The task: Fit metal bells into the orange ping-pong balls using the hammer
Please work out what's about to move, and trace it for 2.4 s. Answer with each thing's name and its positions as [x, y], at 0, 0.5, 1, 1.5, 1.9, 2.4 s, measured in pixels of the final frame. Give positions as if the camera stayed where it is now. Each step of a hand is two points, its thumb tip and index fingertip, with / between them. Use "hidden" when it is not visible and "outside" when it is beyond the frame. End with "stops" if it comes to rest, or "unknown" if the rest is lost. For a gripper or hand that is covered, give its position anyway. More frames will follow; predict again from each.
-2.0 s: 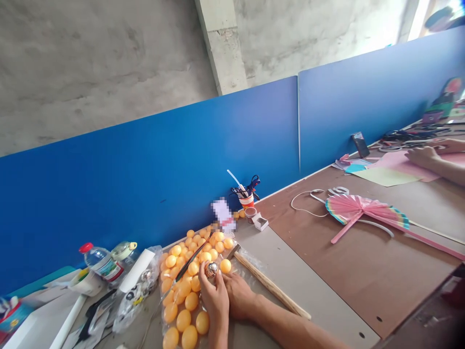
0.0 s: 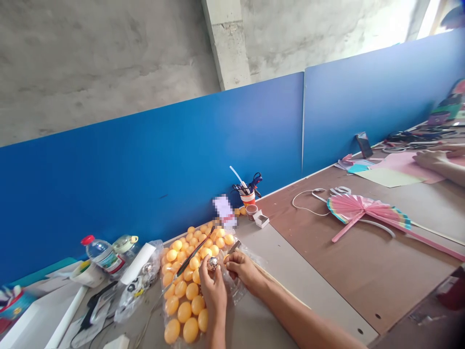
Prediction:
left hand: [216, 263]/[209, 255] [223, 261]/[216, 255] [225, 261]/[218, 254] [219, 261]/[216, 253] stops

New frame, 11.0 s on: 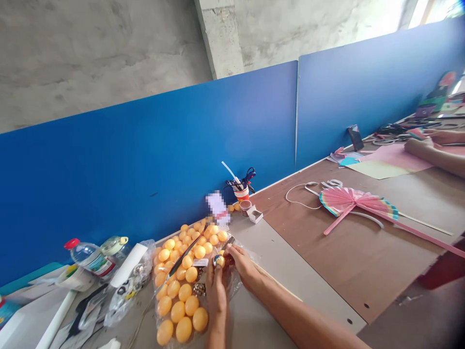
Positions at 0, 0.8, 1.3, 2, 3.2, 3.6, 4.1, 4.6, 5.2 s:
right hand: [225, 246]/[226, 255] [225, 247]/[228, 254] [223, 253]/[229, 257] [224, 267]/[218, 263] [224, 269]/[223, 268] [219, 265]/[226, 265] stops

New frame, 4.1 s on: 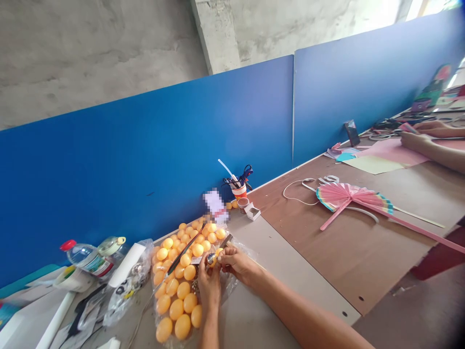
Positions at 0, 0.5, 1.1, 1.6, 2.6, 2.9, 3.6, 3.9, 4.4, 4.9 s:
left hand: [216, 257]/[209, 250] [217, 261]/[210, 250] [216, 263]/[212, 250] [217, 262]/[211, 251] [216, 262]/[211, 251] [216, 263]/[210, 251] [215, 265]/[210, 252] [215, 265]/[211, 252] [216, 268]/[213, 254] [218, 263]/[214, 253]

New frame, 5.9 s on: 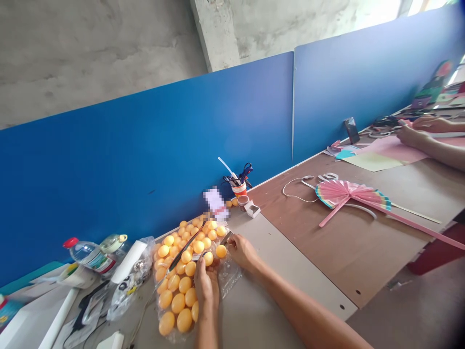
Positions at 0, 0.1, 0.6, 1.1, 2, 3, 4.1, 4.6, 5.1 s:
orange ping-pong ball with shiny metal bell: [208, 259] [208, 258] [207, 256] [200, 259] [186, 263] [197, 261] [208, 258] [211, 256] [212, 255]
right hand: [233, 247]/[231, 248] [232, 248]/[230, 249] [225, 263]/[219, 257] [223, 267]/[218, 263] [214, 293]/[206, 278] [211, 288]/[204, 269] [218, 254]/[219, 255] [215, 257]/[219, 258] [216, 257]/[220, 259]

